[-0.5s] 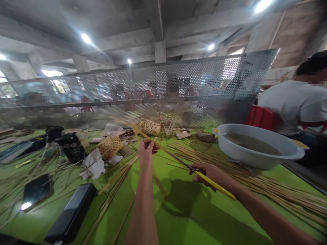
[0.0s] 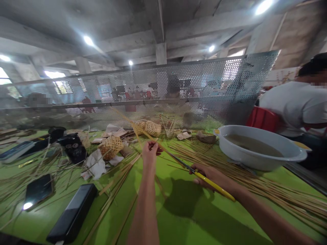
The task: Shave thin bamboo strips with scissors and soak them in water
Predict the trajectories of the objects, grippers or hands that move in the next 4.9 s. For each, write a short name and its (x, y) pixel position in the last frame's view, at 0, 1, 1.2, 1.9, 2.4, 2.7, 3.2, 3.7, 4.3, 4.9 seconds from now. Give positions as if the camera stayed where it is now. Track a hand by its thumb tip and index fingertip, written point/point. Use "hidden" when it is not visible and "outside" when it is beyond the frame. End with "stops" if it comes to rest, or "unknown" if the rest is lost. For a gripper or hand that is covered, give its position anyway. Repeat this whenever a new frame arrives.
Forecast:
long thin bamboo strip: (157, 144) (162, 148) (162, 146) (164, 151) (165, 151) (166, 152) (166, 153) (165, 152) (167, 152) (172, 152)
left hand: (158, 142)/(154, 144) (163, 144)/(159, 146) (163, 145)/(160, 147) (159, 143)/(158, 146) (161, 144)/(159, 149) (163, 146)/(162, 150) (157, 142)/(156, 146) (161, 144)/(159, 148) (162, 145)/(161, 148) (167, 145)/(165, 149)
right hand: (193, 180)/(191, 174) (190, 179)/(189, 171) (190, 177)/(190, 170) (190, 179)/(191, 174) (189, 181)/(186, 167) (188, 179)/(188, 168) (189, 179)/(186, 171) (189, 180)/(185, 165) (188, 178)/(186, 167) (193, 171)/(189, 163)

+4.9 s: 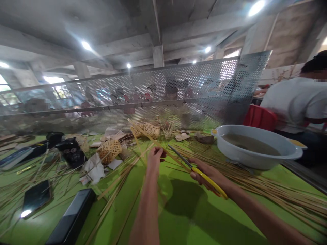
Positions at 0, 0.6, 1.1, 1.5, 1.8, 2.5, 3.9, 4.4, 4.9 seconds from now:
long thin bamboo strip: (170, 154) (168, 156) (168, 157) (171, 157) (171, 157) (173, 159) (175, 159) (175, 160) (181, 154)
left hand: (165, 147)/(163, 151) (162, 146)/(160, 149) (160, 146)/(159, 149) (165, 148)/(164, 151) (166, 147)/(163, 151) (168, 151)/(166, 153) (172, 152)/(170, 154) (169, 151)/(167, 153) (189, 161)/(185, 161)
right hand: (190, 173)/(187, 165) (190, 177)/(189, 180) unknown

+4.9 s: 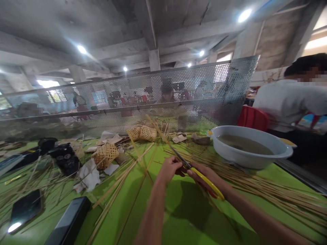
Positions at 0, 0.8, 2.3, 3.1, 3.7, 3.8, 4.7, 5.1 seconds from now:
yellow-handled scissors: (192, 169) (191, 172) (188, 178) stops
long thin bamboo strip: (178, 157) (175, 160) (177, 171) (178, 173) (179, 172) stops
left hand: (186, 164)/(182, 164) (173, 155)/(173, 158) (159, 150)/(158, 155) (153, 149)/(154, 153) (160, 150)/(159, 155) (161, 151)/(160, 156) (160, 149)/(158, 155) (158, 149)/(158, 153)
right hand: (187, 172)/(184, 171) (185, 175)/(188, 177) (184, 183)/(186, 183) stops

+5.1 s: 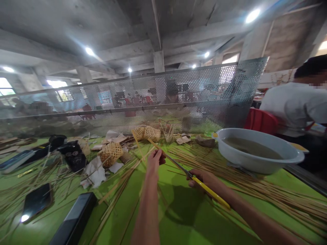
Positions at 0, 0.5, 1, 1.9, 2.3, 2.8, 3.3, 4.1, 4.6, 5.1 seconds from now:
yellow-handled scissors: (193, 178) (192, 178) (193, 177) (194, 178) (193, 178) (193, 170) (189, 173) (191, 177) (191, 175) (191, 174)
long thin bamboo strip: (185, 173) (186, 174) (187, 174) (188, 174) (188, 176) (193, 172) (187, 173) (191, 179) stops
left hand: (162, 149)/(162, 153) (163, 149)/(162, 154) (162, 149)/(162, 153) (165, 149)/(164, 153) (160, 147)/(160, 152) (160, 147)/(159, 150) (160, 148)/(159, 152) (164, 149)/(163, 155) (170, 152)/(169, 155) (172, 152)/(171, 156)
right hand: (187, 183)/(189, 182) (188, 183)/(189, 181) (188, 183)/(189, 181) (188, 182)/(190, 181) (187, 184)/(190, 182) (190, 176)/(190, 177) (185, 180)/(188, 177) (186, 181)/(189, 179) (186, 178)/(190, 177) (185, 177)/(187, 175)

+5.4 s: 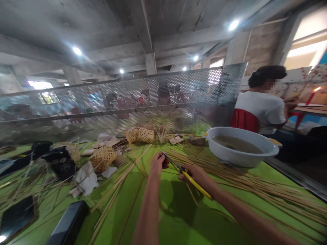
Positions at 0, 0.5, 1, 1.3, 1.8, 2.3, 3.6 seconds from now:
yellow-handled scissors: (184, 173) (205, 152) (274, 191) (277, 211) (246, 187) (251, 187) (253, 186)
long thin bamboo strip: (185, 180) (213, 182) (236, 192) (235, 192) (243, 192) hidden hidden
folded bamboo strip: (137, 159) (137, 159) (137, 159) (137, 159) (137, 159) (137, 159) (123, 171)
left hand: (166, 154)/(165, 158) (163, 156)/(159, 157) (172, 159)/(167, 155) (203, 183)/(204, 180) (186, 167)/(188, 162) (170, 182)/(169, 177) (128, 200)/(125, 192)
right hand: (179, 176)/(183, 177) (198, 153)/(195, 152) (267, 193)/(247, 181) (267, 208)/(257, 208) (258, 199)/(246, 182) (259, 196)/(251, 180) (263, 197)/(257, 181)

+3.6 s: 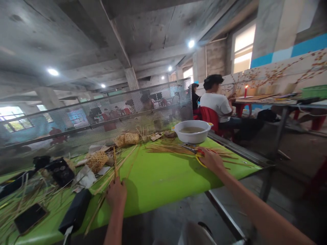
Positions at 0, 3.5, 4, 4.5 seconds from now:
folded bamboo strip: (116, 169) hidden (133, 165) hidden

